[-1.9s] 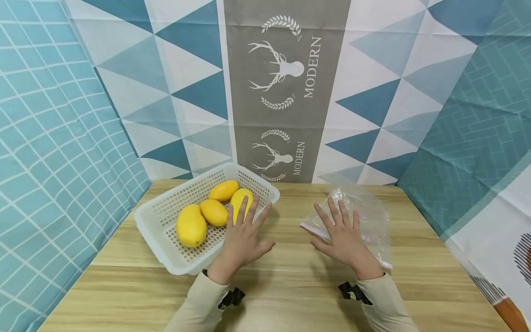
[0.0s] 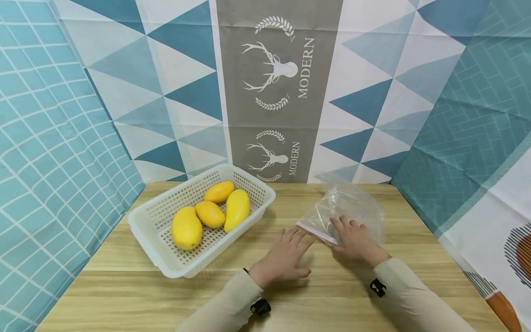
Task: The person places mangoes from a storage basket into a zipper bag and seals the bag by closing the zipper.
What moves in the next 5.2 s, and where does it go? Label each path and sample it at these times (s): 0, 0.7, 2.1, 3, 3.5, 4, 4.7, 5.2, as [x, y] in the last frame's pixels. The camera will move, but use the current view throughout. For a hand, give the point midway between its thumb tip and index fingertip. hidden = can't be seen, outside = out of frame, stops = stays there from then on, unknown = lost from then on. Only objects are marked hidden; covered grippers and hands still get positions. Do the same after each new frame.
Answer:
clear plastic zipper bag: [347, 214] [346, 215] [330, 230] [322, 232] [318, 231] [312, 231] stops
left hand: [309, 254] [311, 254] [302, 252] [283, 249] [274, 251] [266, 249] [271, 244] [274, 231]
right hand: [329, 234] [329, 227] [321, 212] [319, 208] [321, 205] [321, 205] [318, 203] [318, 202]

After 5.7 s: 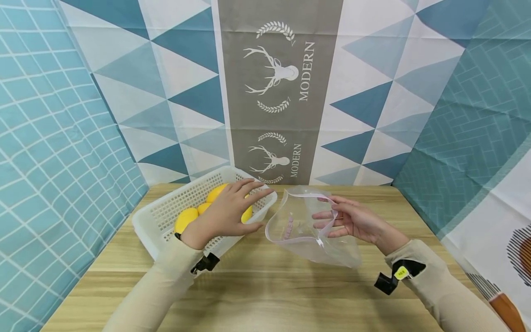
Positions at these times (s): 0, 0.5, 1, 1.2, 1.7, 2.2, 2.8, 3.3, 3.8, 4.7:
large yellow mango: [244, 212] [244, 212] [244, 212] [244, 212] [244, 212] [244, 212] [240, 209] [238, 208] [234, 204] [232, 195]
left hand: [262, 209] [252, 200] [244, 198] [242, 196] [237, 199] [239, 205] [240, 211] [238, 212] [234, 210] [227, 200]

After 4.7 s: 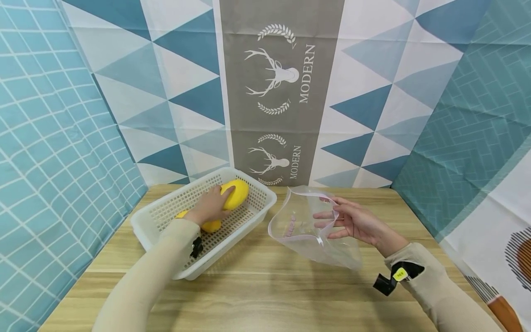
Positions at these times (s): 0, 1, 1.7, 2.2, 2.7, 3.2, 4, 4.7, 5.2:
large yellow mango: [233, 196] [242, 182] [261, 190] [277, 212] [283, 223] [287, 225] [296, 232] [299, 236] [310, 244]
left hand: [226, 201] [231, 188] [245, 198] [259, 219] [268, 225] [274, 225] [288, 234] [290, 240] [288, 236]

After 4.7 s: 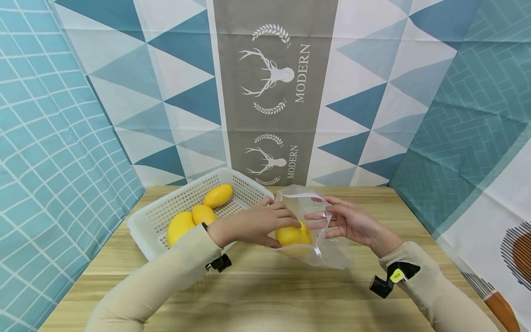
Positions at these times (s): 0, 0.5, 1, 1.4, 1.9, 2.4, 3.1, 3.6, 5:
large yellow mango: [295, 236] [309, 243] stops
large yellow mango: [181, 229] [181, 229] [181, 229] [181, 229] [181, 229] [181, 229] [181, 229] [181, 229] [192, 226]
left hand: [287, 239] [284, 236] [285, 230] [278, 222] [256, 204] [224, 183] [192, 193] [181, 210] [181, 218]

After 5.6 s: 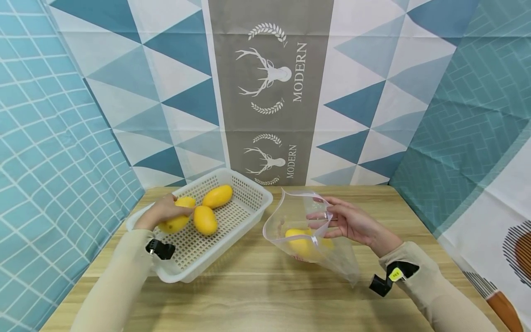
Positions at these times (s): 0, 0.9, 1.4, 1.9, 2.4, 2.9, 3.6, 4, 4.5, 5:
large yellow mango: [177, 215] [198, 204] [216, 208] [232, 213] [250, 222] [266, 229] [279, 235] stops
left hand: [177, 209] [197, 198] [215, 204] [231, 209] [248, 219] [263, 231] [274, 241] [277, 245] [270, 239] [266, 232]

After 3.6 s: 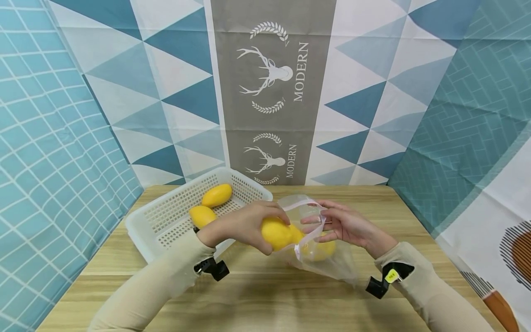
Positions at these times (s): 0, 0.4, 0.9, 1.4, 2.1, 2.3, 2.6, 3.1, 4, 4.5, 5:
clear plastic zipper bag: [314, 240] [312, 240] [311, 240] [311, 240] [309, 238] [310, 236] [309, 236] [308, 236] [305, 236] stops
large yellow mango: [280, 234] [281, 237] [278, 235] [279, 234] [286, 232] [285, 231] [287, 225] [292, 232] [305, 252] stops
left hand: [275, 241] [278, 244] [271, 238] [267, 231] [280, 234] [279, 235] [281, 230] [287, 236] [281, 229] [266, 212] [248, 199]
right hand: [309, 209] [308, 209] [311, 209] [310, 208] [310, 207] [312, 205] [315, 205] [318, 201] stops

